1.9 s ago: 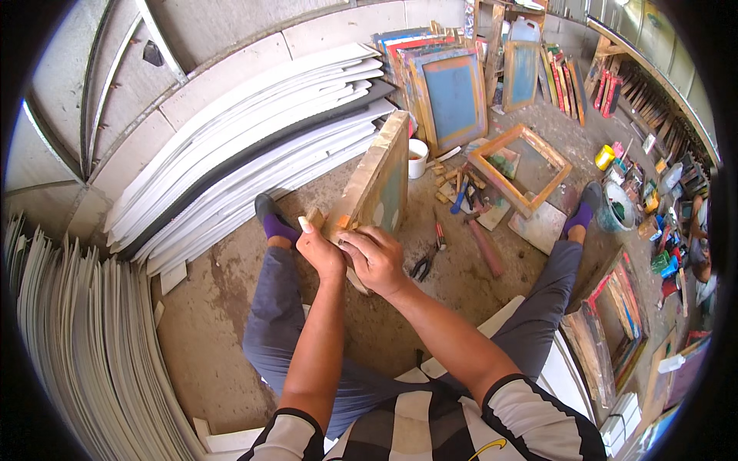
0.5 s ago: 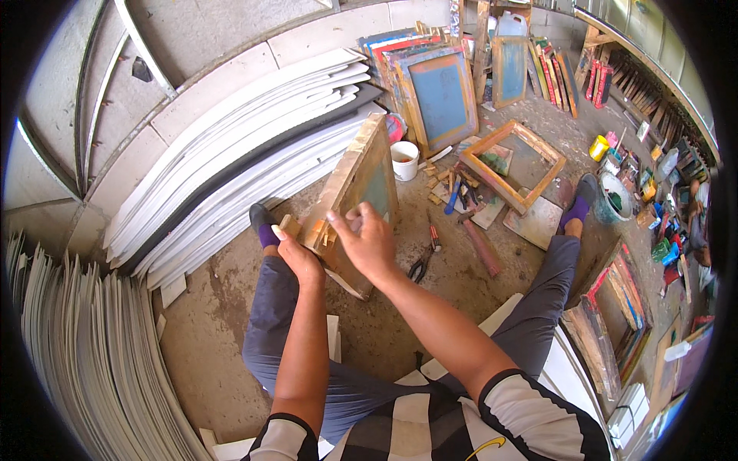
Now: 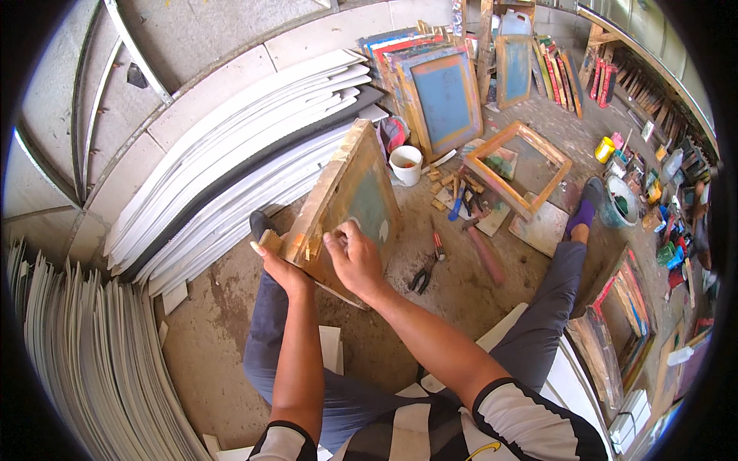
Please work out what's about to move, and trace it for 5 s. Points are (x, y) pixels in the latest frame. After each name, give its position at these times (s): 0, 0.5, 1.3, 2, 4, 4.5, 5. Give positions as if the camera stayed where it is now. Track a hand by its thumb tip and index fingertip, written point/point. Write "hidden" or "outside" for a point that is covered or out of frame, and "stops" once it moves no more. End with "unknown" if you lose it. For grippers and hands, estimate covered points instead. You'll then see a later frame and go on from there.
wooden screen-printing frame with apple logos: (346, 210) (347, 205) (341, 214) (344, 205) (362, 210) (362, 212) (366, 215)
small thin blade: (340, 236) (331, 224) (434, 223) (337, 201) (388, 122) hidden hidden
left hand: (253, 246)/(280, 232) (249, 251)/(275, 236) (236, 249)/(245, 237) (252, 250)/(266, 236) (257, 272)/(279, 253) (246, 261)/(277, 240) (247, 254)/(273, 234)
right hand: (327, 235)/(338, 237) (333, 225)/(336, 237) (413, 247)/(416, 246) (337, 208)/(342, 216) (388, 130)/(394, 126) (428, 188)/(435, 181) (426, 285)/(429, 278)

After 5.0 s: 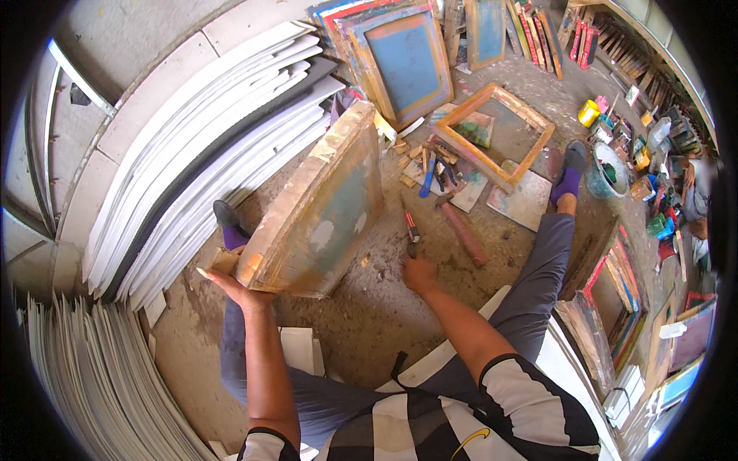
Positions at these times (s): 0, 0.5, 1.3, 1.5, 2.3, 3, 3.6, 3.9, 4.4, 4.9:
wooden screen-printing frame with apple logos: (321, 210) (325, 217) (315, 202) (322, 206) (342, 214) (323, 233) (314, 232) (310, 234) (313, 233) (314, 222)
small wooden block: hidden hidden hidden hidden (423, 203) (414, 240) (346, 163) (348, 182) hidden hidden
left hand: (198, 275)/(224, 244) (185, 249)/(226, 230) (189, 181)/(214, 181) (230, 170)/(212, 158) (345, 169)/(326, 187) (339, 212)/(323, 214) (357, 196)/(344, 189) (348, 195)/(341, 188) (377, 219)/(349, 206) (370, 174)/(326, 194)
right hand: (401, 269)/(405, 260) (397, 167)/(426, 138) (403, 171)/(409, 170) (407, 176)/(413, 176) (429, 207)/(429, 201) (415, 240)/(416, 244) (345, 163)/(344, 162) (350, 182)/(350, 181) (355, 185)/(339, 158) (391, 195)/(396, 183)

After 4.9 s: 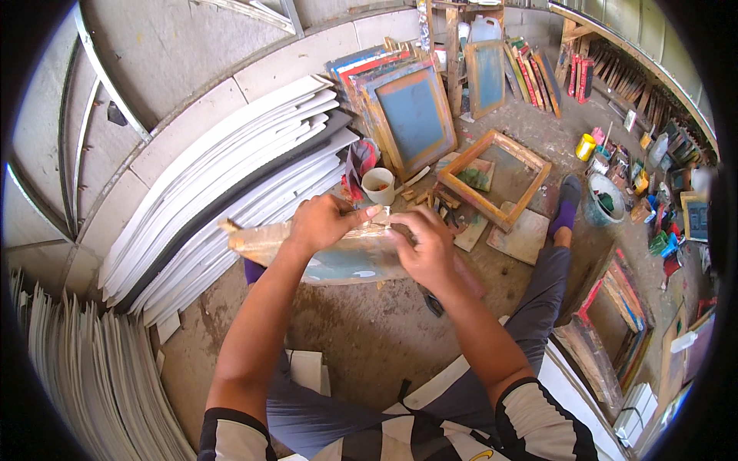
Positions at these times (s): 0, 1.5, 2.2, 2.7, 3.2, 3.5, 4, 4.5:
wooden screen-printing frame with apple logos: (329, 251) (340, 237) (339, 238) (338, 233) (338, 233) (335, 233) (336, 227) (352, 239)
small thin blade: hidden hidden hidden (398, 248) (408, 271) (406, 295) (407, 309) hidden
left hand: (376, 213)/(340, 231) (390, 190)/(361, 211) (389, 189)/(360, 209) (386, 182)/(358, 202) (384, 180)/(357, 201) (390, 204)/(360, 202) (316, 179)/(302, 188) (273, 261)/(279, 256)
right hand: (392, 230)/(396, 220) (407, 222)/(412, 226) (402, 211)/(395, 222) (398, 238)/(391, 245) (405, 272)/(410, 270) (405, 298)/(408, 296) (412, 310)/(416, 310) (426, 305)/(425, 300)

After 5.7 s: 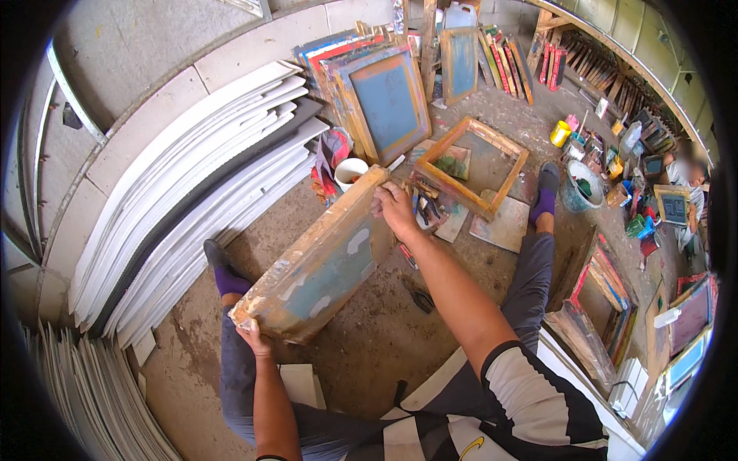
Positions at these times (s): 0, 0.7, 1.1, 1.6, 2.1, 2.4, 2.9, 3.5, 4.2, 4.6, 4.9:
wooden screen-printing frame with apple logos: (323, 263) (335, 261) (366, 234) (359, 289) (354, 305) (367, 317) (373, 317) stops
black-handled pliers: (419, 295) (419, 295) (424, 287) (457, 268) (399, 269) (331, 283) (284, 289) (274, 294) (271, 302) stops
left hand: (250, 321)/(239, 308) (346, 238)/(315, 230) (327, 215)/(293, 224) (285, 278)/(293, 288) (292, 299)/(304, 309) (314, 310)/(326, 319) (314, 314)/(330, 321) (317, 315)/(333, 324) (343, 326)/(319, 317) (349, 329)/(323, 321) (352, 331)/(324, 322)
right hand: (376, 186)/(373, 192) (411, 275)/(420, 269) (409, 302)/(418, 286) (443, 269)/(448, 270) (410, 269)/(411, 268) (368, 286)/(371, 281) (327, 301)/(328, 291) (319, 308)/(330, 285) (318, 310)/(328, 296) stops

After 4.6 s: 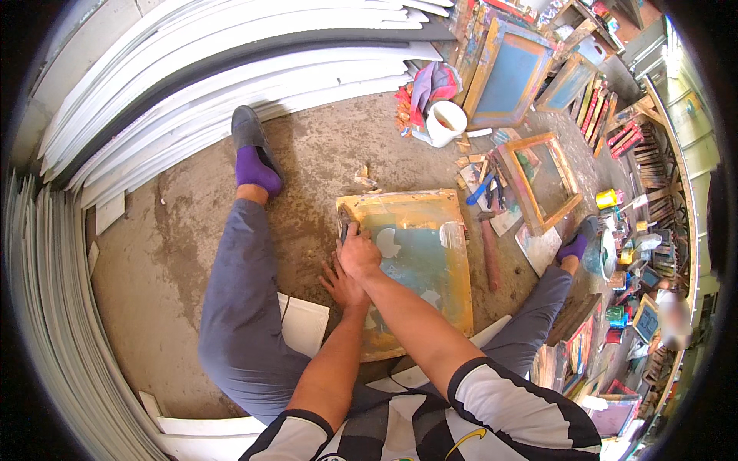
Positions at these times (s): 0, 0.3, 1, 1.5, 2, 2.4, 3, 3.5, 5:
black-handled pliers: (346, 226) (347, 226) (374, 244) (415, 256) (443, 255) (443, 255) (448, 229) (445, 225) (447, 219)
left hand: (364, 272)/(340, 252) (365, 275)/(340, 253) (349, 220)/(361, 222) (396, 232)/(399, 242) (414, 197)/(415, 209) (430, 120)/(428, 127) (440, 224)/(432, 233) (449, 237)/(441, 239) (427, 214)/(427, 194)
right hand: (339, 242)/(359, 226) (340, 242)/(358, 226) (370, 249)/(379, 243) (414, 251)/(411, 259) (447, 248)/(430, 258) (447, 251)/(431, 259) (447, 228)/(450, 225) (446, 223)/(451, 222) (436, 236)/(454, 219)

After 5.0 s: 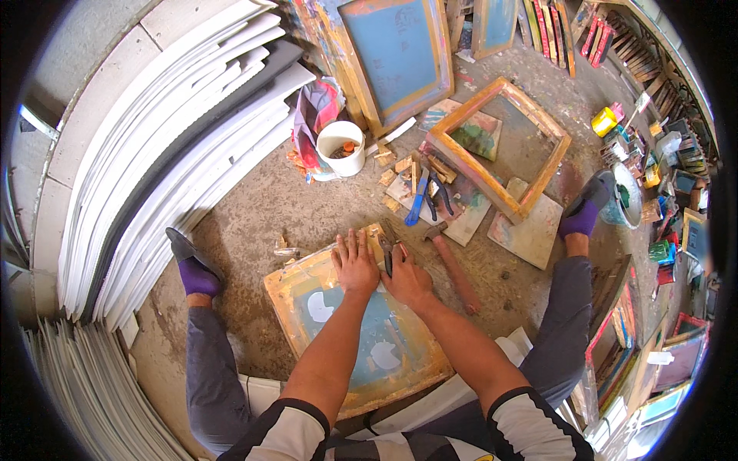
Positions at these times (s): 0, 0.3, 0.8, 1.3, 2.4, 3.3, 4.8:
black-handled pliers: (386, 254) (386, 253) (391, 252) (386, 251) (406, 264) (403, 264) (440, 257)
left hand: (370, 251)/(362, 230) (371, 250)/(362, 230) (370, 250)/(361, 229) (361, 227)/(353, 229) (377, 232)/(382, 234) (362, 210)/(368, 219) (335, 346)/(311, 331)
right hand: (383, 275)/(400, 246) (384, 272)/(399, 252) (385, 271)/(402, 237) (381, 268)/(401, 254) (401, 250)/(404, 245) (410, 257)/(397, 261) (423, 336)/(436, 307)

